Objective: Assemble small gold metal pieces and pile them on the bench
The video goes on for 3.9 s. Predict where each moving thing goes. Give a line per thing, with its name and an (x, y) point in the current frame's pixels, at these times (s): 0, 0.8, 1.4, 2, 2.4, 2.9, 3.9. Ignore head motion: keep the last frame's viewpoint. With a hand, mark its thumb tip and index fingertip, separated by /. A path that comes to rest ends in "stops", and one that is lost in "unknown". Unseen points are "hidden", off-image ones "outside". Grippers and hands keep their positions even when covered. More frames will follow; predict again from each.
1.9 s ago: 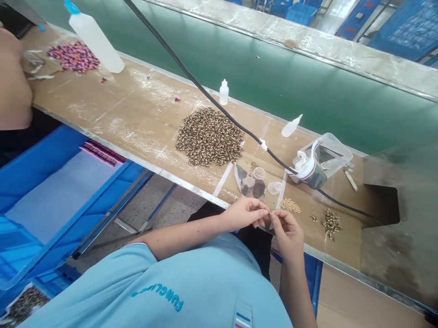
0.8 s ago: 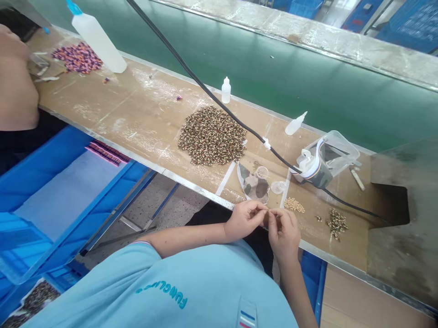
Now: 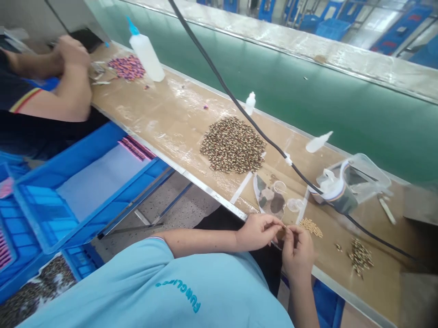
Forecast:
thin metal pin tool: (285, 228) (296, 224) (297, 220) (304, 205) (300, 203) (300, 202) (289, 213)
small brass insert: (285, 228) (294, 223) (295, 219) (301, 205) (297, 204) (297, 203) (287, 212)
gold metal cone: hidden hidden (260, 192) (278, 216) stops
left hand: (282, 227)/(285, 228) (238, 172)/(241, 175) (255, 189)/(256, 190) (279, 221)/(278, 218) (281, 219)/(276, 213) (281, 220)/(276, 214) (278, 213)/(275, 212)
right hand: (288, 230)/(285, 230) (293, 226)/(293, 227) (299, 221)/(297, 226) (306, 206)/(305, 208) (304, 204)/(305, 207) (304, 204)/(304, 207) (293, 215)/(292, 217)

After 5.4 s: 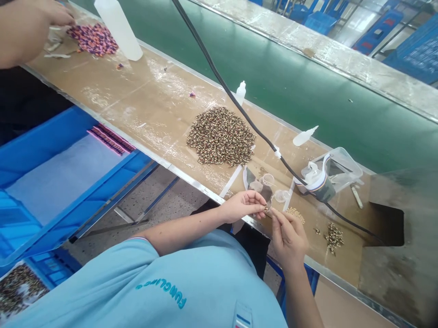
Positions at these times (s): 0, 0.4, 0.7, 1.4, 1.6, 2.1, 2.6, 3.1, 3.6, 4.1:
thin metal pin tool: (270, 210) (270, 209) (269, 214) (267, 219) (269, 220) (272, 219) (271, 221) (278, 230) (278, 231) (273, 220)
gold metal cone: (267, 209) (268, 208) (268, 213) (267, 219) (270, 219) (323, 236) hidden hidden hidden hidden
left hand: (269, 207)/(264, 206) (270, 209)/(263, 207) (269, 217)/(264, 213) (268, 220)/(264, 219) (270, 223)/(268, 217) (271, 224)/(270, 219) (272, 225)/(269, 220) (280, 234)/(269, 221) (282, 235)/(269, 223) (271, 224)/(267, 220)
right hand: (275, 219)/(271, 209) (272, 221)/(269, 209) (271, 218)/(271, 216) (271, 223)/(271, 222) (275, 225)/(274, 224) (325, 239)/(323, 237) (318, 238)/(316, 234) (324, 242)/(317, 247) (326, 246)/(318, 250) (319, 239)/(313, 242)

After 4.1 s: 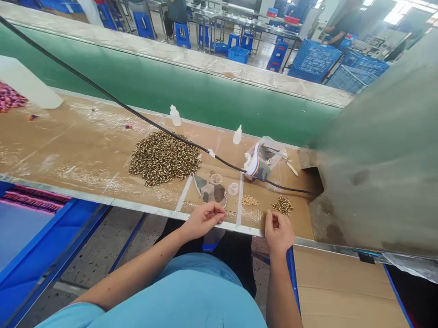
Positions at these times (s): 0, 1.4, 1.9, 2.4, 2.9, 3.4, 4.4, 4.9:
thin metal pin tool: (227, 212) (226, 212) (226, 212) (225, 212) (228, 206) (223, 203) (216, 208) (227, 209)
small brass insert: hidden hidden hidden (253, 207) (230, 206) (248, 211) (222, 213) (227, 210)
left hand: (224, 217)/(223, 215) (221, 216)/(223, 217) (220, 216)/(222, 217) (222, 215)/(222, 215) (232, 207)/(230, 208) (219, 202)/(220, 204) (212, 200)/(214, 204) (228, 210)/(228, 212)
right hand: (269, 212)/(269, 218) (257, 211)/(256, 214) (255, 209)/(253, 210) (254, 208)/(254, 211) (233, 209)/(233, 211) (247, 210)/(250, 212) (221, 217)/(222, 219) (230, 212)/(229, 212)

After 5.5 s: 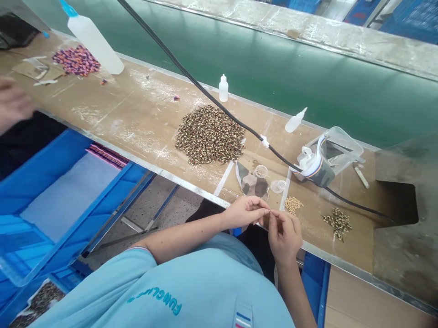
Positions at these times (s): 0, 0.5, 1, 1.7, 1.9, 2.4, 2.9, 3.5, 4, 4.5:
thin metal pin tool: (270, 210) (272, 211) (271, 213) (270, 212) (272, 214) (276, 212) (283, 209) (286, 206) (290, 197) (284, 185)
small brass insert: (270, 211) (272, 212) (271, 213) (270, 212) (272, 214) (276, 212) (281, 208) (285, 204) (287, 196) (281, 185)
gold metal cone: hidden hidden hidden hidden hidden hidden hidden (248, 185) (262, 200) (262, 199)
left hand: (273, 212)/(269, 213) (271, 214)/(269, 215) (266, 214)/(270, 217) (266, 215)/(271, 219) (267, 216)/(272, 220) (268, 216)/(274, 214) (221, 164)/(223, 164) (246, 186)/(247, 185) (266, 201)/(262, 199) (266, 202)/(264, 199)
right hand: (273, 216)/(271, 213) (275, 217)/(272, 214) (275, 216)/(271, 215) (274, 217)/(271, 216) (273, 218)/(271, 217) (276, 215)/(277, 214) (279, 212)/(281, 212) (286, 208)/(285, 211) (290, 198)/(290, 201) (287, 185)/(289, 187)

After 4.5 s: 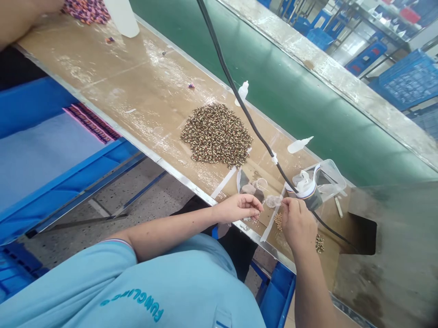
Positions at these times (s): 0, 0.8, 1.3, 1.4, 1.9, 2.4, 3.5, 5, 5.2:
thin metal pin tool: (281, 201) (280, 201) (276, 213) (270, 215) (262, 213) (261, 212) (260, 215) (260, 220) (265, 213)
small brass insert: (278, 201) (278, 201) (274, 212) (268, 214) (261, 213) (260, 212) hidden hidden hidden
left hand: (265, 215)/(261, 212) (265, 213)/(259, 210) (264, 212)/(258, 208) (264, 212)/(257, 209) (262, 213)/(256, 210) (262, 214)/(256, 210) (263, 215)/(256, 211) (260, 221)/(255, 218) (252, 213)/(250, 212)
right hand: (284, 202)/(283, 204) (284, 203)/(282, 205) (279, 216)/(276, 217) (274, 216)/(271, 218) (265, 215)/(262, 218) (263, 216)/(260, 218) (263, 221)/(262, 213) (266, 225)/(263, 221) (268, 218)/(264, 215)

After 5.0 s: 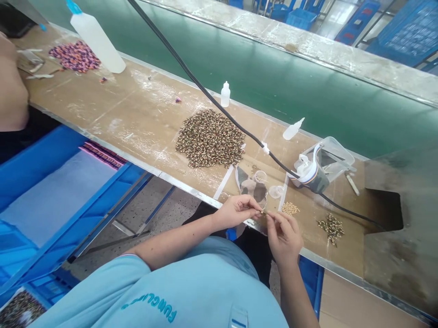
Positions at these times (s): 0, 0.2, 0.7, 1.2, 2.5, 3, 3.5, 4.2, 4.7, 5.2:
thin metal pin tool: (264, 212) (269, 204) (264, 198) (257, 203) (260, 202) (262, 201) (263, 207) (261, 211) (267, 214) (268, 213)
gold metal cone: (263, 211) (255, 204) (256, 200) (255, 201) (258, 201) (260, 200) (262, 206) (263, 211) (317, 222) hidden
left hand: (262, 213)/(259, 211) (253, 206)/(253, 206) (253, 200)/(256, 204) (252, 198)/(254, 203) (254, 200)/(257, 206) (260, 200)/(254, 198) (264, 209)/(257, 205) (265, 213)/(260, 209) stops
right hand: (271, 216)/(269, 213) (272, 209)/(269, 207) (266, 202)/(264, 200) (258, 205)/(262, 202) (264, 206)/(258, 202) (263, 208)/(263, 202) (265, 212)/(263, 208) (267, 216)/(264, 214) (321, 223)/(316, 226) (296, 221)/(293, 221)

